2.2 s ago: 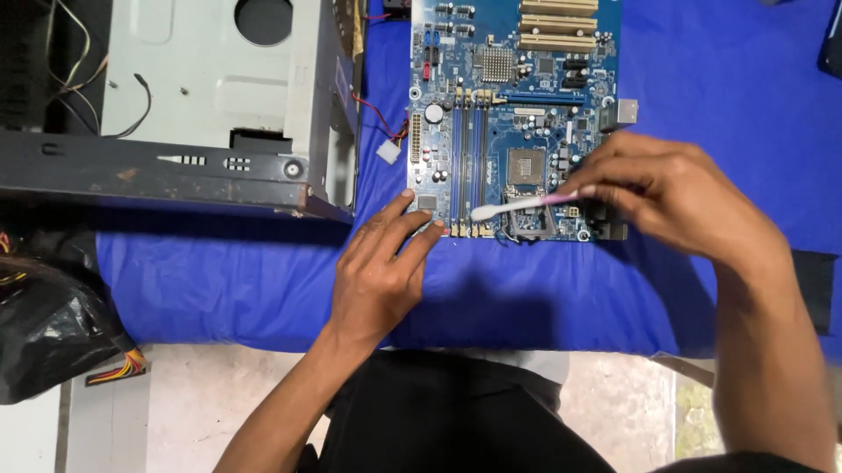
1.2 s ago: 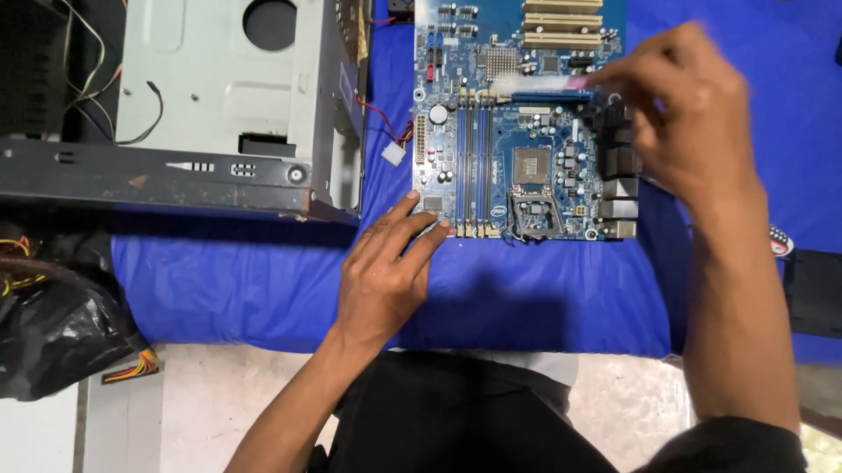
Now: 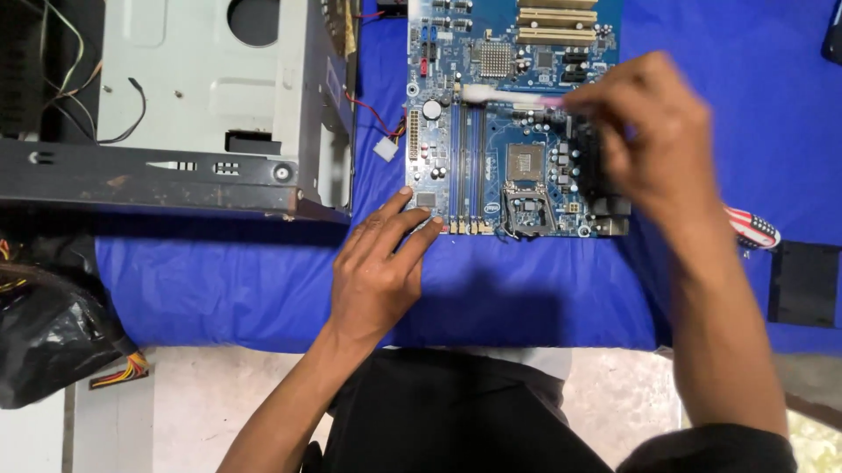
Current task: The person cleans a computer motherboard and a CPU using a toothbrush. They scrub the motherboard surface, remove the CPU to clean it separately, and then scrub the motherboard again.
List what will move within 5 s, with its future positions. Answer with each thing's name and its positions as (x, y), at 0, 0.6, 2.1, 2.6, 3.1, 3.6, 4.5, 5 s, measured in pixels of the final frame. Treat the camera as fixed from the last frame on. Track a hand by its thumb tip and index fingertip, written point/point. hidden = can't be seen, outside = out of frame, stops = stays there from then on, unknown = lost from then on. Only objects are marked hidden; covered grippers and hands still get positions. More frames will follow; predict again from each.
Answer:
white and pink toothbrush: (537, 100) (526, 165) (534, 137) (513, 240) (540, 243) (513, 241) (509, 180) (500, 199)
left hand: (413, 229)/(439, 224) (414, 231)/(439, 224) (417, 234)/(442, 225) (421, 228)/(440, 224) (428, 234)/(440, 225) (431, 235)/(442, 224) (429, 229)/(442, 227) (420, 228)/(442, 224)
right hand: (607, 115)/(566, 95) (602, 169)/(549, 168) (553, 151)/(560, 115) (541, 262)/(526, 236) (567, 267)/(553, 241) (545, 254)/(521, 239) (518, 216)/(510, 194) (523, 224)/(505, 194)

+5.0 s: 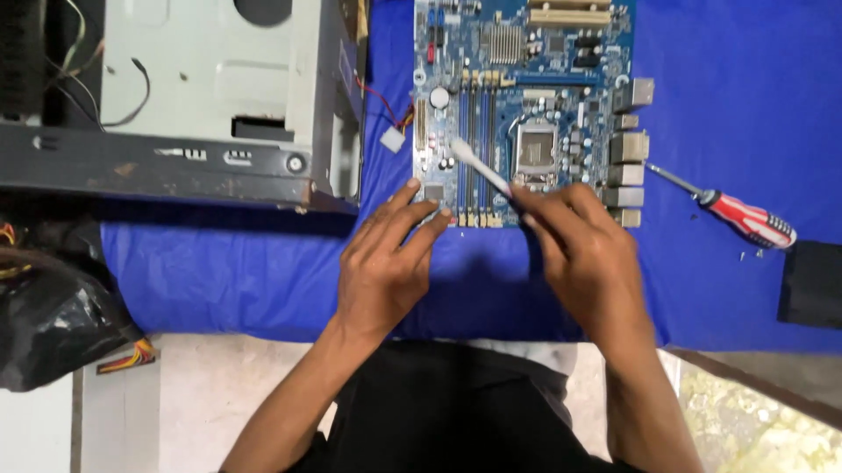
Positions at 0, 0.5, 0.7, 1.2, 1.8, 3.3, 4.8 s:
white and pink toothbrush: (509, 192) (533, 224) (536, 229) (527, 227) (538, 234) (461, 191) (500, 177)
right hand: (531, 218)/(514, 187) (580, 254)/(542, 221) (592, 259)/(551, 224) (562, 249)/(537, 225) (578, 261)/(552, 231) (478, 221)/(474, 206) (543, 197)/(512, 168)

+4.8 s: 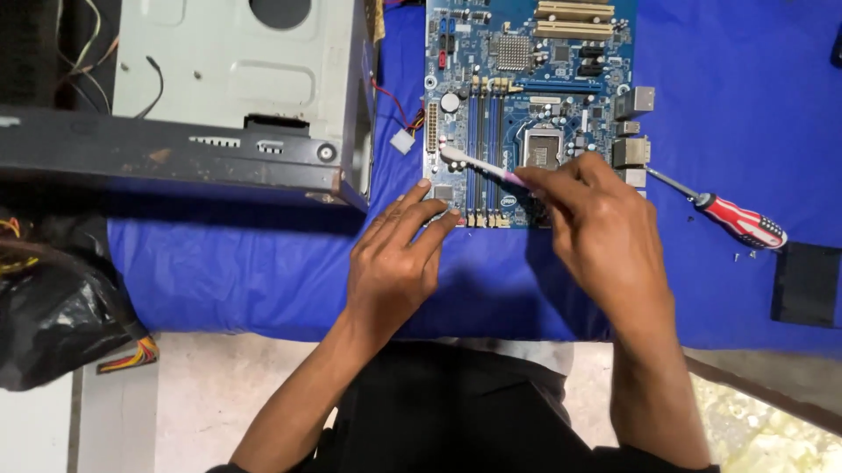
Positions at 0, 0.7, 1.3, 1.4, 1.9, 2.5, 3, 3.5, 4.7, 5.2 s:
white and pink toothbrush: (507, 176) (501, 208) (473, 213) (474, 224) (511, 214) (534, 125) (560, 99) (556, 95) (531, 220) (541, 225)
left hand: (433, 221)/(455, 218) (441, 223)/(459, 219) (463, 177)/(458, 165) (462, 173)/(456, 164) (456, 168)/(451, 159) (448, 170)/(452, 156) (452, 168)/(456, 157) (448, 168)/(456, 153) (459, 171)/(456, 153) (455, 174)/(455, 155)
right hand: (548, 196)/(519, 167) (506, 236)/(505, 208) (466, 244)/(474, 224) (466, 259)/(475, 232) (519, 234)/(519, 213) (577, 137)/(558, 114) (603, 104)/(582, 89) (592, 109)/(577, 95) (555, 238)/(536, 215) (572, 243)/(555, 223)

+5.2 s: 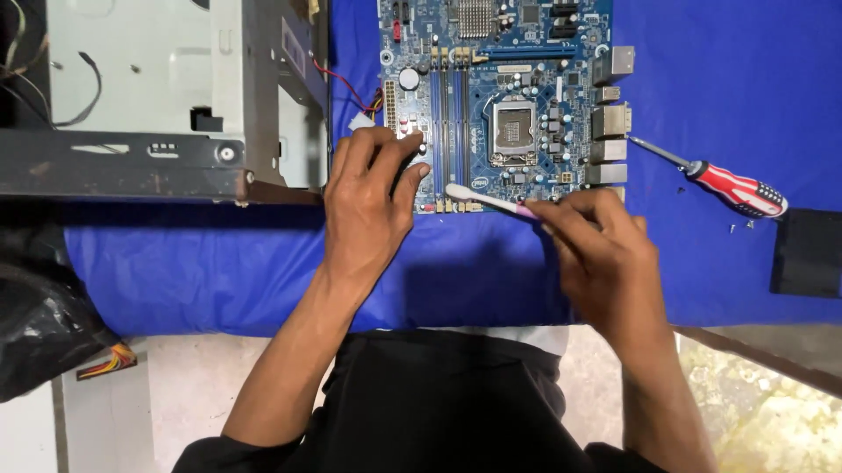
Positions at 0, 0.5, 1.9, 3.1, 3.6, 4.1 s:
white and pink toothbrush: (517, 209) (521, 212) (543, 236) (620, 143) outside (832, 238)
blue computer motherboard: (497, 75) (497, 75) (497, 75) (500, 74) (809, 79) (626, 134)
left hand: (419, 158)/(417, 138) (418, 160)/(418, 138) (418, 164)/(418, 139) (418, 110)/(356, 77) outside outside
right hand: (551, 227)/(531, 206) (547, 231)/(529, 210) (569, 249)/(555, 233) (571, 155)/(608, 153) outside/(816, 123) (704, 252)/(708, 221)

